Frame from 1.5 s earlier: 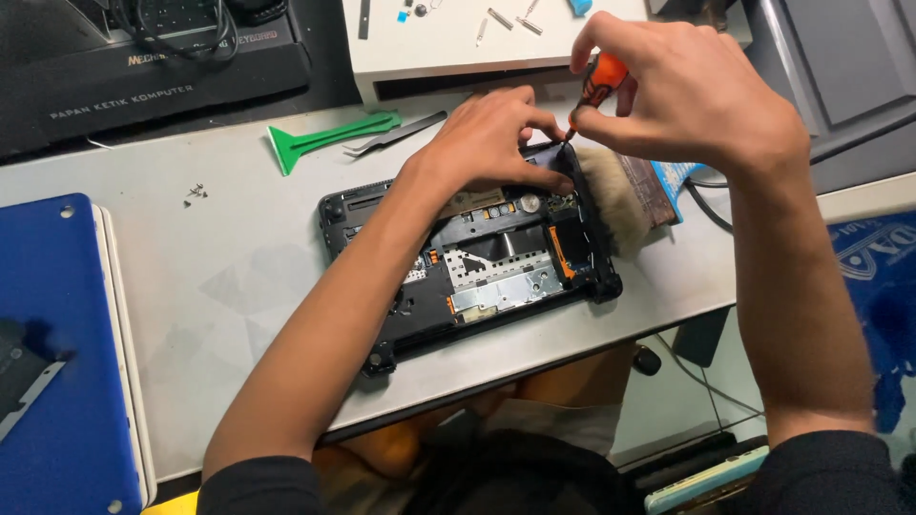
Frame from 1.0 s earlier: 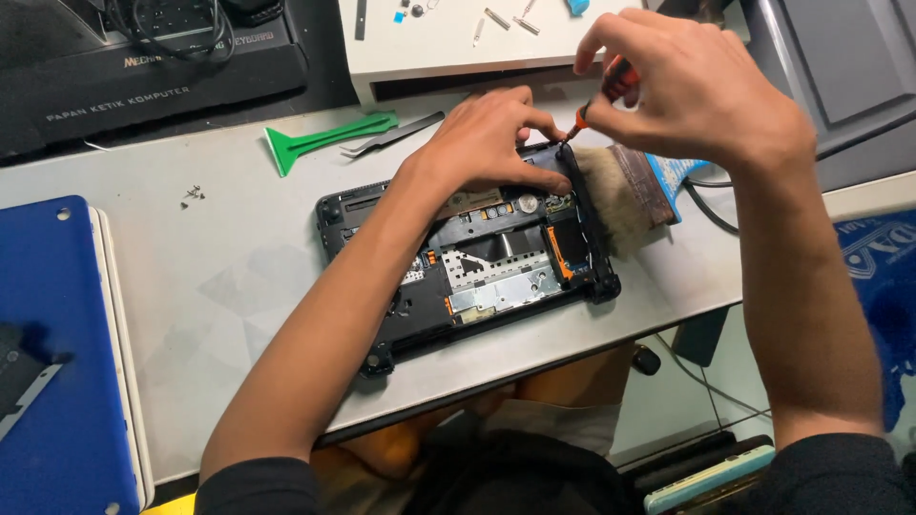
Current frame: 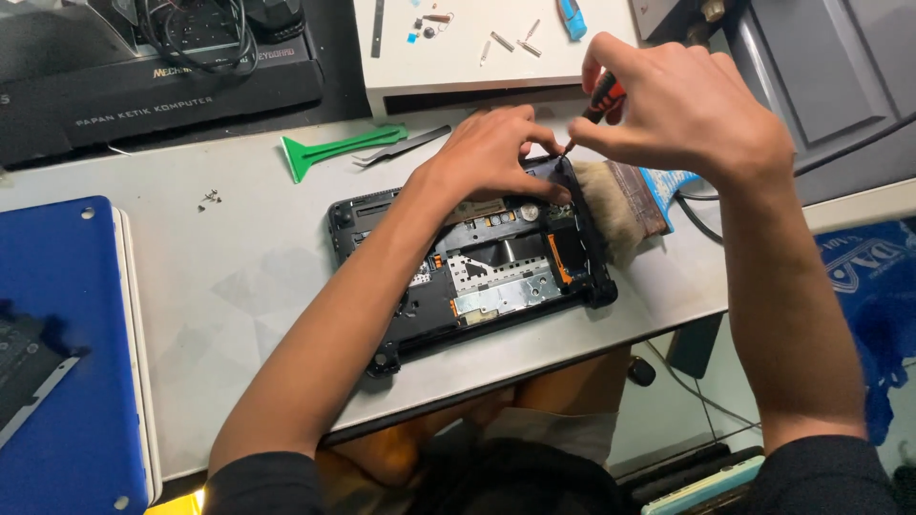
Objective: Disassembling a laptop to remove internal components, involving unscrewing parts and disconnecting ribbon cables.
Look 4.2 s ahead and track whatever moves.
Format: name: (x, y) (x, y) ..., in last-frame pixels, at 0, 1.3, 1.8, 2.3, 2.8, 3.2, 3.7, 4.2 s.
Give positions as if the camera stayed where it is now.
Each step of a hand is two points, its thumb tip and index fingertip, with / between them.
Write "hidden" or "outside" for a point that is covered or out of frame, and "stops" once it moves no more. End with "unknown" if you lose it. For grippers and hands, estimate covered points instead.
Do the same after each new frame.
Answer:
orange and black screwdriver: (601, 100) (608, 64) (565, 111) (577, 111) (583, 96) (571, 75) (560, 81) (557, 78)
left hand: (561, 208)/(555, 157) (508, 96)/(469, 109) (199, 146)/(176, 155) (198, 169)/(182, 167) (213, 156)/(202, 167) (395, 214)/(377, 189) (455, 226)/(385, 184) (448, 216)/(377, 183)
right hand: (585, 125)/(606, 85) (619, 27)/(631, 34) (559, 73)/(577, 77) (570, 64)/(587, 63) (580, 54)/(594, 51) (570, 37)/(587, 41) (565, 44)/(584, 63) (558, 49)/(582, 72)

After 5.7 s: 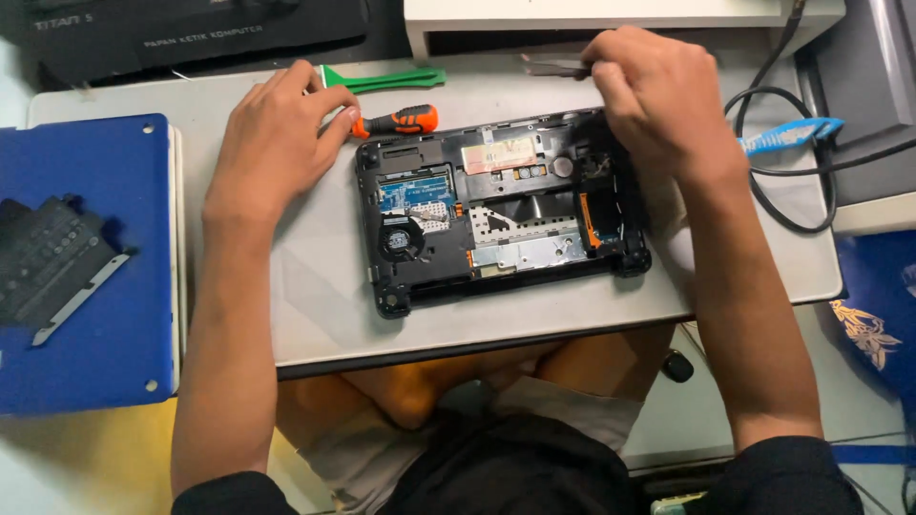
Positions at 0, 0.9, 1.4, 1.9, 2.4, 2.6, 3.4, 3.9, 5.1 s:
black curved tweezers: (572, 69) (628, 183) (621, 184) (624, 183) (627, 182) (627, 183) (622, 179) (624, 176) (613, 179)
left hand: (347, 106)/(345, 102) (576, 241)/(612, 113) (577, 241)/(612, 117) (578, 238)/(611, 116) (579, 236)/(612, 117) (579, 237)/(614, 117) (578, 239)/(612, 120) stops
right hand: (601, 68)/(590, 70) (627, 185)/(648, 200) (619, 179)/(652, 199) (619, 180)/(647, 203) (621, 182)/(638, 194) (621, 182)/(641, 196) (614, 181)/(643, 206) (615, 175)/(626, 202) (610, 181)/(628, 206)

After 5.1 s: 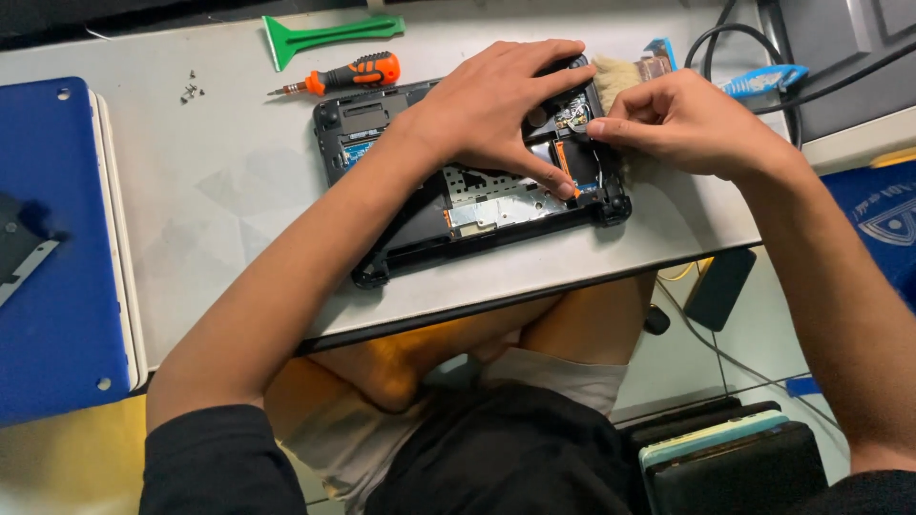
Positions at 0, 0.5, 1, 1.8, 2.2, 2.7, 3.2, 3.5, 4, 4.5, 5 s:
black curved tweezers: (601, 129) (602, 132) (604, 130) (620, 124) (626, 115) (646, 117) (612, 23) outside (550, 35) (559, 47) (556, 43)
opened black laptop: (472, 172) (472, 172) (472, 172) (472, 172) (472, 172) (477, 174) (442, 183) stops
left hand: (566, 197)/(591, 68) (567, 196)/(593, 62) (566, 197)/(595, 66) (564, 198)/(591, 64) (565, 200)/(590, 66) (572, 169)/(594, 71) outside/(546, 3) outside outside/(342, 4) (348, 57)/(338, 67) (356, 43)/(331, 74)
right hand: (597, 133)/(616, 159) (595, 134)/(613, 157) (596, 130)/(616, 160) (615, 126)/(628, 151) (623, 118)/(630, 139) (655, 108)/(674, 146) outside outside (542, 30)/(550, 29) (539, 41)/(555, 34) (548, 42)/(560, 36)

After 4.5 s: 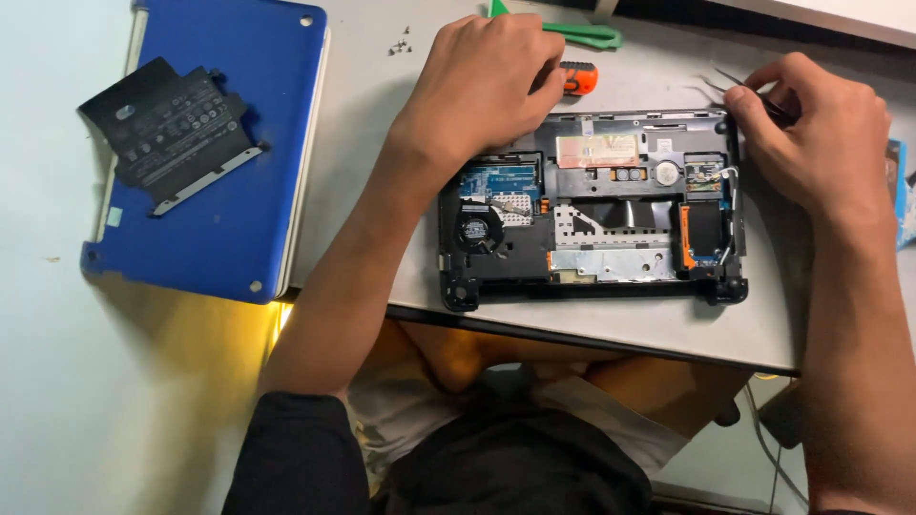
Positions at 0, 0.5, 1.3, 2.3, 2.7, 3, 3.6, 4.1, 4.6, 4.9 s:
orange and black screwdriver: (551, 79) (551, 79) (551, 79) (551, 79) (551, 79) (551, 79) (551, 79) (549, 51) (797, 78) (889, 116)
black curved tweezers: (759, 103) (758, 97) (746, 105) (742, 111) (756, 112) (746, 121) (733, 122) stops
left hand: (551, 65)/(537, 71) (560, 51)/(524, 73) (561, 36)/(518, 57) (567, 25)/(528, 49) (614, 106)/(562, 111) (631, 185)/(618, 120) (609, 191)/(611, 112) (543, 59)/(562, 26) (752, 101)/(800, 49) (690, 173)/(694, 132)
right hand: (739, 91)/(760, 89) (749, 95)/(765, 92) (747, 96)/(766, 98) (741, 96)/(756, 103) (769, 82)/(787, 95) (753, 99)/(778, 81) (740, 178)/(747, 183) (731, 153)/(743, 120) (797, 76)/(800, 62) outside

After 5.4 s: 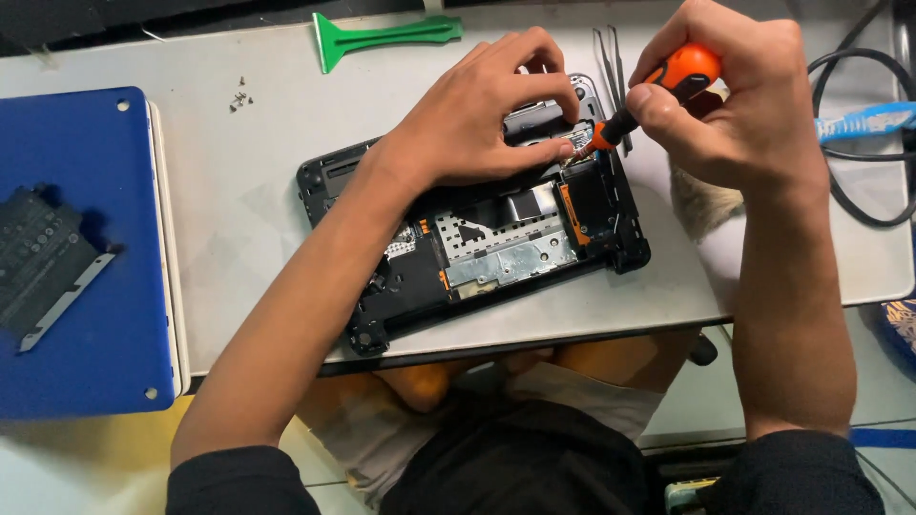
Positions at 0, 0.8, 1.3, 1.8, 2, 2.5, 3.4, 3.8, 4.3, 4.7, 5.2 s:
orange and black screwdriver: (644, 104) (650, 109) (536, 190) (539, 157) (525, 164) (552, 181) (575, 183) (581, 161) (558, 176) (555, 195) (567, 190)
left hand: (564, 145)/(562, 121) (560, 144)/(561, 119) (544, 152)/(554, 114) (530, 123)/(518, 121) (522, 120)/(513, 119) (524, 112)/(514, 111) (503, 99)/(498, 101) (494, 108)/(489, 108) (549, 186)/(560, 168) (561, 174)/(560, 168) (522, 121)/(544, 128)
right hand: (636, 103)/(648, 80) (630, 112)/(643, 89) (567, 182)/(530, 128) (567, 119)/(641, 119) (569, 135)/(609, 114) (583, 144)/(616, 109) (598, 146)/(618, 132) (599, 154)/(638, 127) (587, 162)/(602, 141) (577, 111)/(585, 92) (594, 153)/(618, 106)

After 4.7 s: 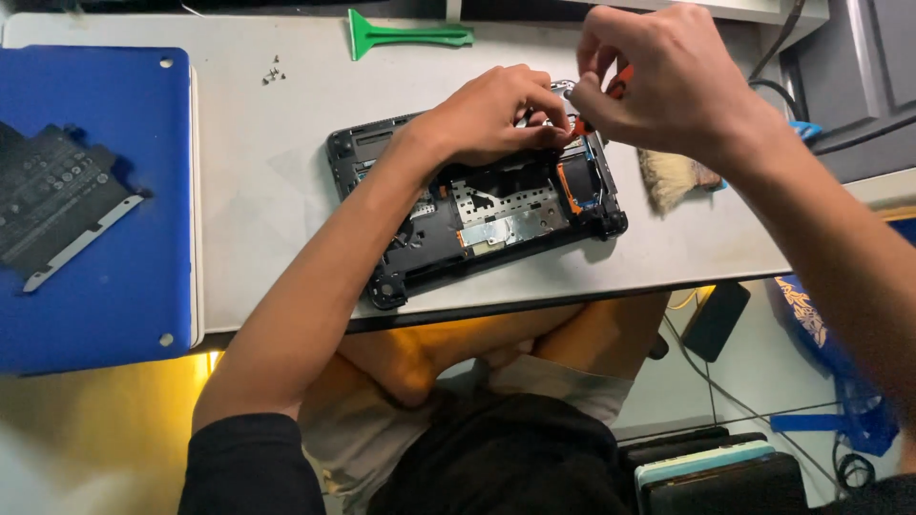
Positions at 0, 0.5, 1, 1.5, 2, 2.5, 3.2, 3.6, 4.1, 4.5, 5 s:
orange and black screwdriver: (601, 100) (607, 103) (601, 94) (608, 92) (639, 66) (670, 90) (644, 101) (638, 100) (632, 106) (622, 102) (617, 100)
left hand: (562, 141)/(559, 138) (533, 90)/(552, 97) (535, 103)/(550, 105) (536, 110)/(549, 111) (566, 128)/(564, 110) (372, 40)/(357, 29) outside/(292, 12) (297, 23)/(294, 30) (310, 61)/(293, 56) (303, 71)/(302, 61) (300, 72)/(307, 55)
right hand: (583, 78)/(590, 62) (595, 115)/(612, 77) (590, 115)/(594, 55) (598, 102)/(604, 52) (618, 73)/(645, 38) (649, 88)/(677, 67) (623, 71)/(681, 73) (628, 86)/(682, 81) (627, 93)/(673, 89) (623, 101)/(653, 90) (613, 121)/(626, 99)

